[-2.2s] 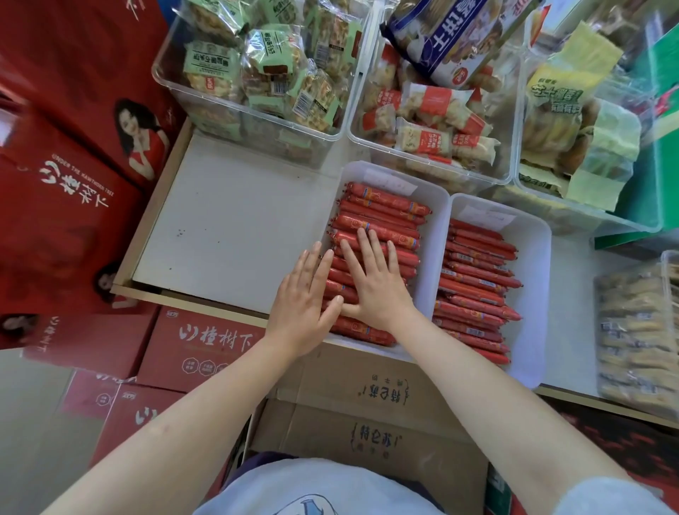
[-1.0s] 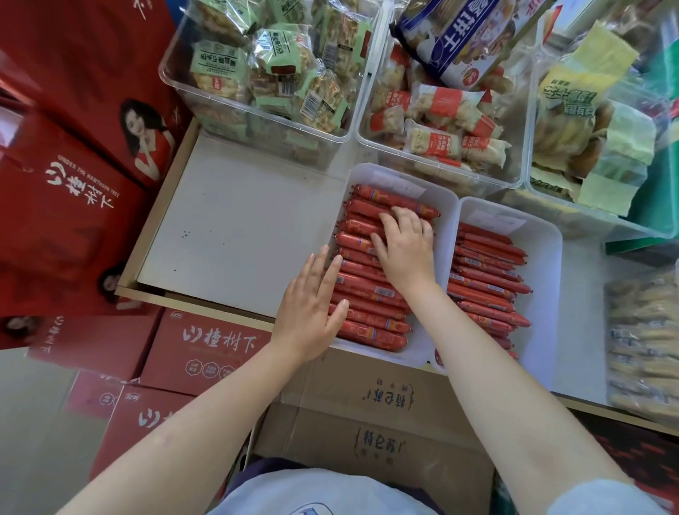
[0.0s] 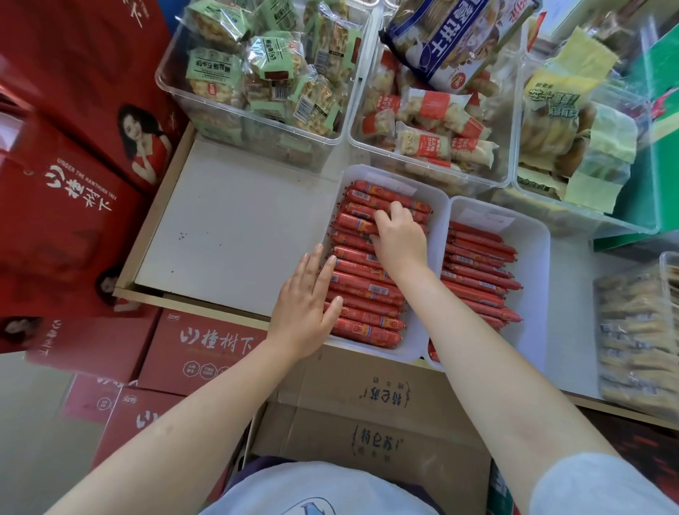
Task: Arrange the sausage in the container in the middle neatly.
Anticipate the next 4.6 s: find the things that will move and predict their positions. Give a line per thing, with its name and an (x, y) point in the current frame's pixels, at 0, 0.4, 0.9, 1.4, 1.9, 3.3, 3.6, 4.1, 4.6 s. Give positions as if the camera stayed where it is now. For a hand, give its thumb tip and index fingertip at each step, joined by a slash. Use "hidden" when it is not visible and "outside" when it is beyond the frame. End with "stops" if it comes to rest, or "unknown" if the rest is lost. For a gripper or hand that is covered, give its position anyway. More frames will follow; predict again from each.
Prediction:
left hand: (339, 294)/(329, 254) (339, 294)/(322, 250) (340, 293)/(322, 249) (340, 294)/(324, 251) (339, 294)/(325, 251) (354, 274)/(337, 228) stops
right hand: (376, 241)/(383, 227) (365, 250)/(400, 221) (362, 263)/(417, 244) (345, 250)/(364, 223) (371, 255)/(416, 260) (389, 227)/(425, 223) (392, 211)/(432, 216) (397, 206)/(433, 207) (402, 203)/(422, 208)

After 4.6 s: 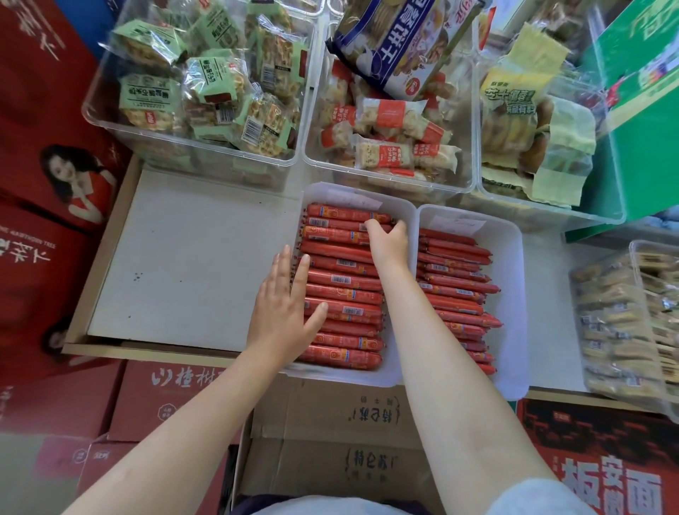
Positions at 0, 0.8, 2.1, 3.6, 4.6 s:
left hand: (325, 299)/(301, 253) (325, 301)/(301, 253) (326, 354)/(289, 290) (314, 371)/(268, 314) (329, 355)/(280, 283)
right hand: (368, 219)/(391, 219) (366, 256)/(397, 250) (358, 303)/(381, 302) (343, 336)/(388, 323) (313, 302)/(339, 250)

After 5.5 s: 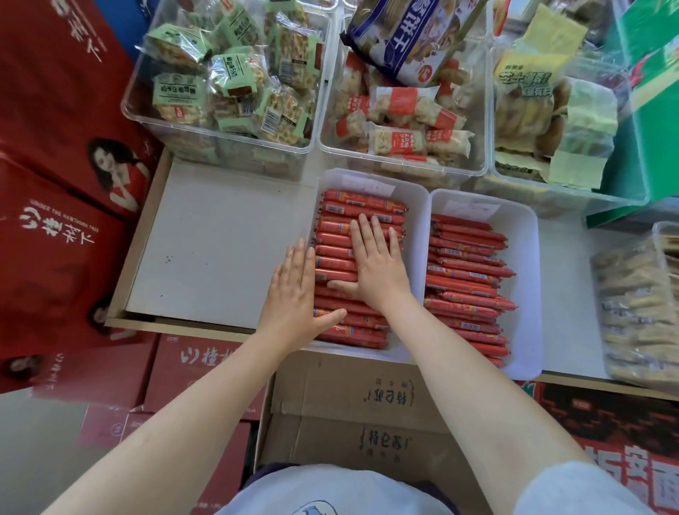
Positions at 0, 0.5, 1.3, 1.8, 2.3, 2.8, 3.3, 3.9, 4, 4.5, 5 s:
left hand: (346, 307)/(305, 245) (347, 307)/(305, 244) (345, 309)/(307, 245) (348, 306)/(306, 244) (347, 307)/(306, 244) (347, 306)/(306, 243) (346, 305)/(307, 244) (344, 303)/(310, 245) (345, 305)/(312, 246) (339, 304)/(310, 248) (343, 349)/(301, 275)
right hand: (330, 278)/(358, 222) (327, 273)/(361, 218) (331, 254)/(359, 217) (384, 218)/(397, 228) (387, 210)/(389, 216) (368, 192)/(409, 207) (366, 198)/(412, 207) (360, 217)/(413, 209) (359, 218)/(413, 213) (357, 265)/(410, 253) (361, 266)/(402, 255)

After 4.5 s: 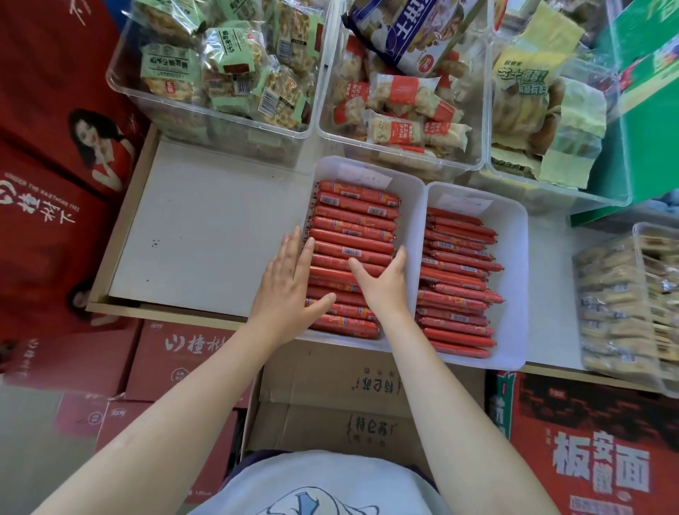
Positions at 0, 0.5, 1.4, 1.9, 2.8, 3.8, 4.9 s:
bunch of thin red sausages: (458, 281) (458, 281) (458, 281) (458, 281) (446, 281) stops
left hand: (334, 293)/(306, 236) (337, 338)/(296, 263) (339, 339)/(294, 262) (339, 339)/(294, 263) (449, 330)/(429, 275) (456, 340)/(431, 275) (460, 345)/(432, 275)
right hand: (352, 255)/(404, 245) (357, 256)/(396, 246) (353, 284)/(386, 289) (349, 290)/(393, 291) (481, 316)/(510, 292) (472, 313)/(496, 309) (467, 294)/(487, 307)

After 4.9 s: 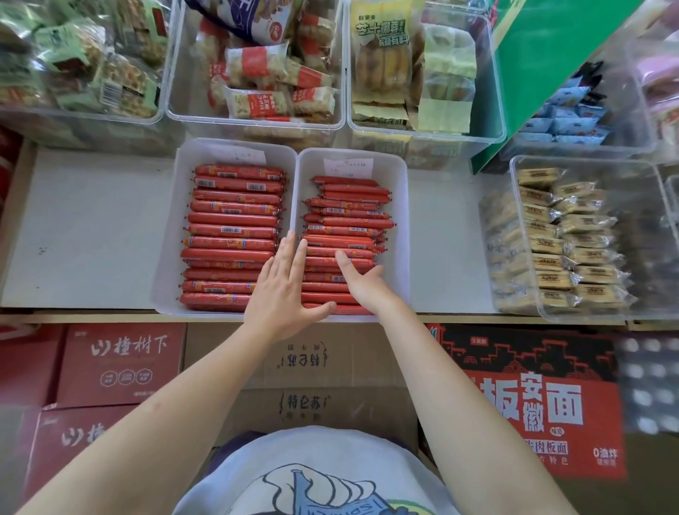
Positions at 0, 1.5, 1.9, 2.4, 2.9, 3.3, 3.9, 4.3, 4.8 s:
left hand: (336, 301)/(302, 238) (337, 289)/(303, 227) stops
right hand: (338, 251)/(382, 264) (357, 223)/(397, 211) (349, 216)/(354, 210) (361, 204)/(366, 199) (359, 191)/(372, 187) (357, 191)/(361, 185) (354, 180)/(359, 177) (309, 264)/(322, 221) (319, 213)/(342, 176)

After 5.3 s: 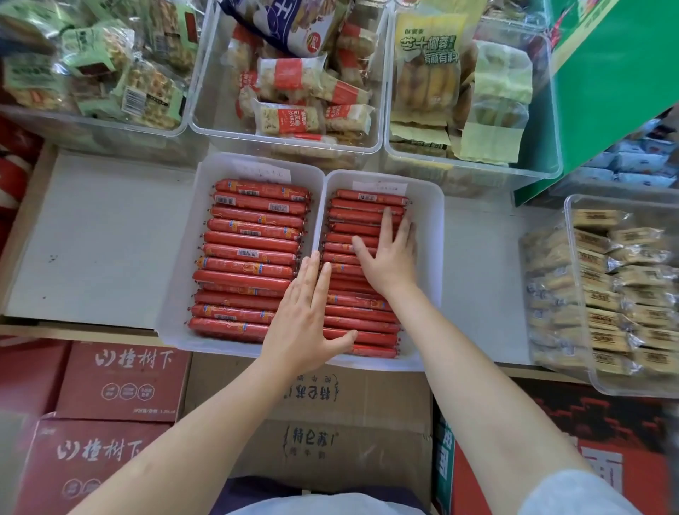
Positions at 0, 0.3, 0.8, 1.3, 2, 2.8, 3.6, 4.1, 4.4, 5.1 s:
left hand: (357, 328)/(325, 260) (357, 328)/(325, 261) (357, 328)/(324, 260) (356, 325)/(322, 259) (354, 324)/(323, 259) (342, 351)/(301, 280) (341, 356)/(305, 286) (356, 359)/(315, 277) (358, 362)/(316, 278) (360, 363)/(317, 279)
right hand: (355, 238)/(387, 208) (386, 209)/(413, 205) (397, 215)/(409, 207) (342, 277)/(362, 233) (348, 251)/(360, 208) (338, 346)/(342, 279) (336, 307)/(345, 251) (384, 266)/(412, 264) (408, 259)/(401, 263) (379, 294)/(411, 310)

